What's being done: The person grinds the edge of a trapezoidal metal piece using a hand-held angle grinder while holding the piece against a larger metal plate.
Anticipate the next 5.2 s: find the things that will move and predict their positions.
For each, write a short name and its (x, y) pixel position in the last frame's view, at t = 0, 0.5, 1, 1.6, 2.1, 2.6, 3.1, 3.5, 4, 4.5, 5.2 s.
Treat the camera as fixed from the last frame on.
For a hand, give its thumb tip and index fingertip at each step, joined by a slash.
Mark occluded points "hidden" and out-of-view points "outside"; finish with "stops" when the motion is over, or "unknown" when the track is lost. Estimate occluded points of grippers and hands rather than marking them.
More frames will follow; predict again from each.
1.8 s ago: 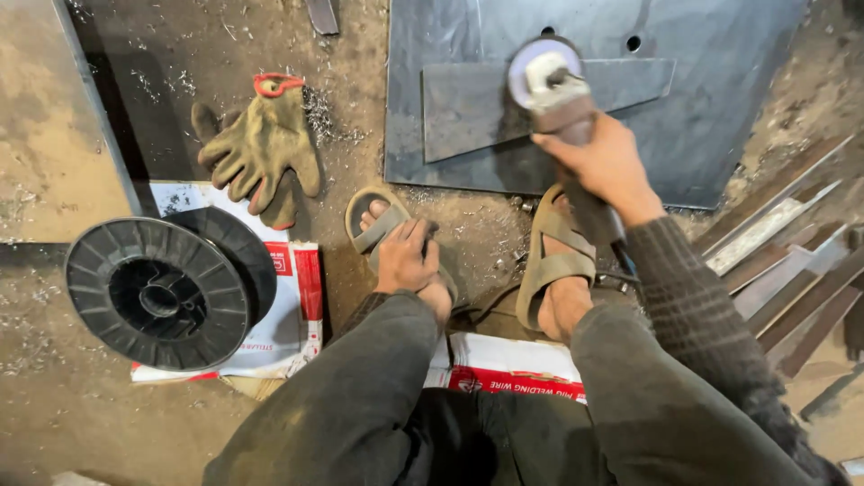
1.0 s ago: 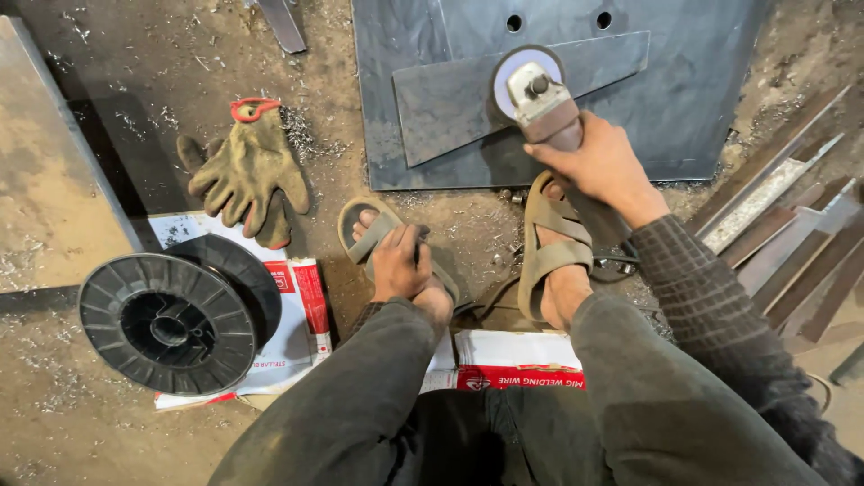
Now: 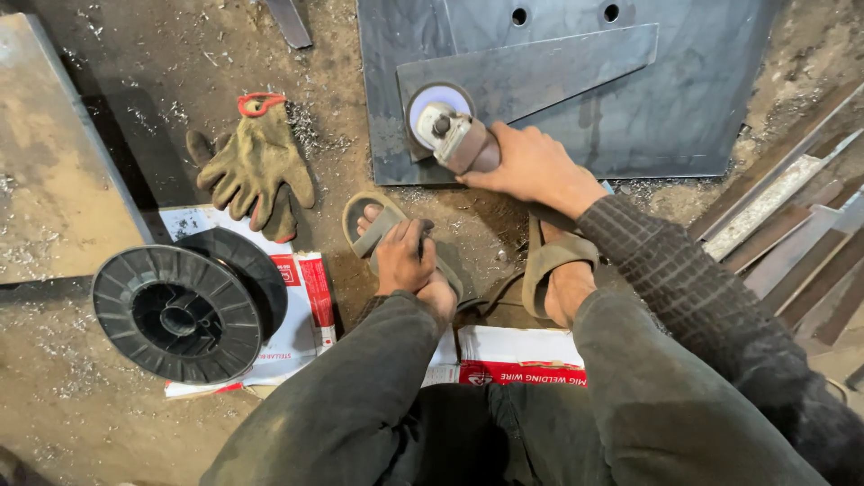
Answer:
angle grinder: (468, 147) (469, 153) (475, 97) (492, 155) (669, 129) (592, 110) (455, 90) (605, 99) (638, 95) (513, 130) (593, 140)
right hand: (465, 182)/(495, 142) (465, 187)/(496, 149) (461, 133)/(499, 96) (489, 190)/(521, 153) (641, 143)/(665, 146) (565, 137)/(599, 119) (444, 122)/(483, 92) (578, 116)/(601, 113) (610, 105)/(626, 112) (498, 159)/(530, 134) (565, 166)/(599, 151)

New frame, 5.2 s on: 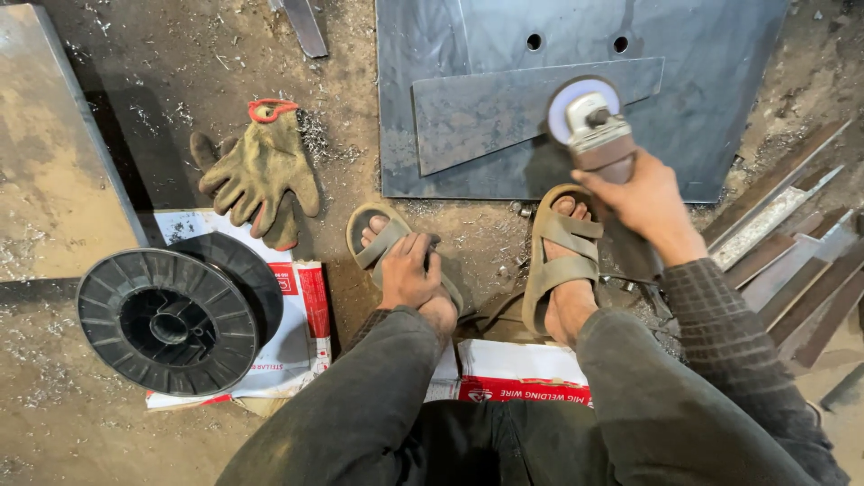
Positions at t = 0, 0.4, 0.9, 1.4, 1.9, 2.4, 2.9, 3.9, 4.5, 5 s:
angle grinder: (605, 151) (479, 167) (505, 142) (533, 170) (562, 167) (466, 146) (477, 157) (703, 139) (526, 160) (664, 146)
right hand: (578, 177)/(609, 162) (473, 200)/(508, 165) (492, 176)/(529, 142) (521, 200)/(555, 167) (546, 196)/(580, 169) (462, 182)/(491, 140) (472, 191)/(503, 153) (676, 140)/(685, 144) (516, 192)/(552, 164) (636, 159)/(655, 161)

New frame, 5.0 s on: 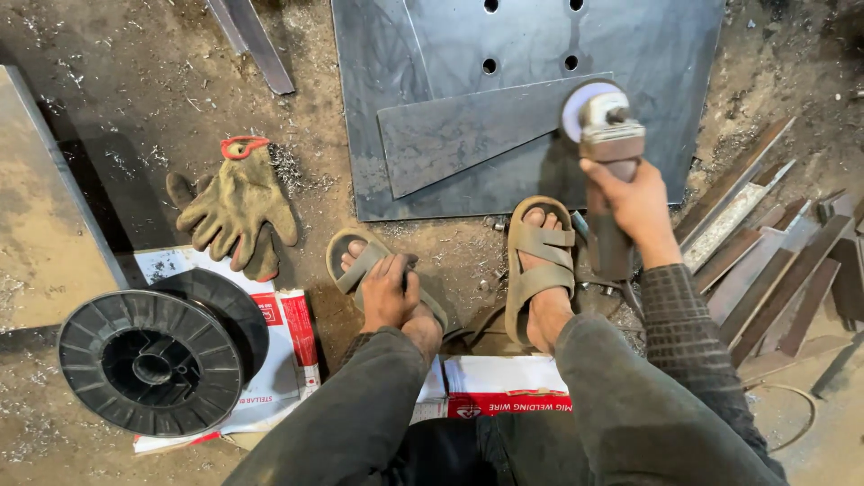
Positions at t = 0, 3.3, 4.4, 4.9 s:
angle grinder: (612, 153) outside (701, 299) (693, 274)
right hand: (586, 166)/(605, 167) (606, 257)/(614, 259) (538, 279)/(566, 272) (536, 266)/(564, 259)

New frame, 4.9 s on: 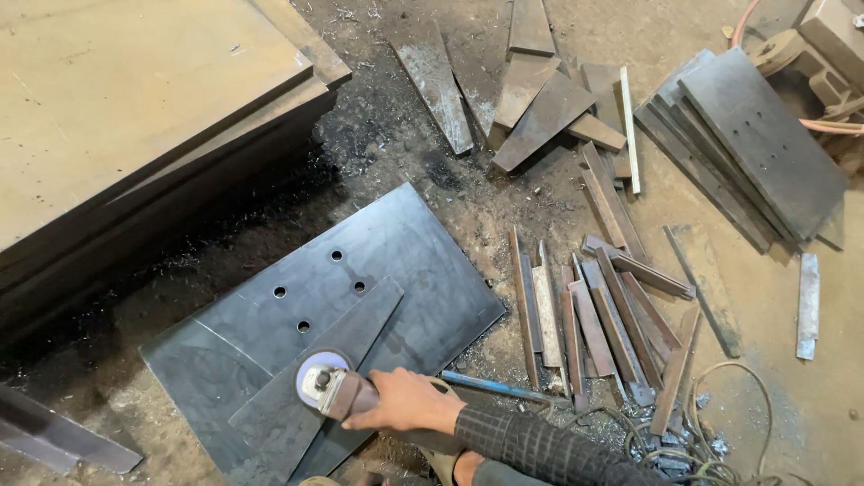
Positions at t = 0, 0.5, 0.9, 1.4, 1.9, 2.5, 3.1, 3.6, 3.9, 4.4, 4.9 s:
angle grinder: (348, 396) (351, 398) (370, 374) (373, 350) (406, 332) (365, 396) stops
trapezoidal steel piece: (316, 387) (316, 387) (316, 387) (316, 387) (316, 387) (316, 387) (316, 388) (322, 391) (310, 414) outside outside
right hand: (349, 428)/(382, 395) (350, 431)/(383, 399) (378, 408)/(398, 375) (401, 360)/(421, 343) (433, 328)/(453, 316) (397, 324)/(410, 279) (368, 322)/(349, 309) (386, 346)/(355, 310) (336, 432)/(305, 374) (315, 432)/(302, 396) outside/(133, 469)

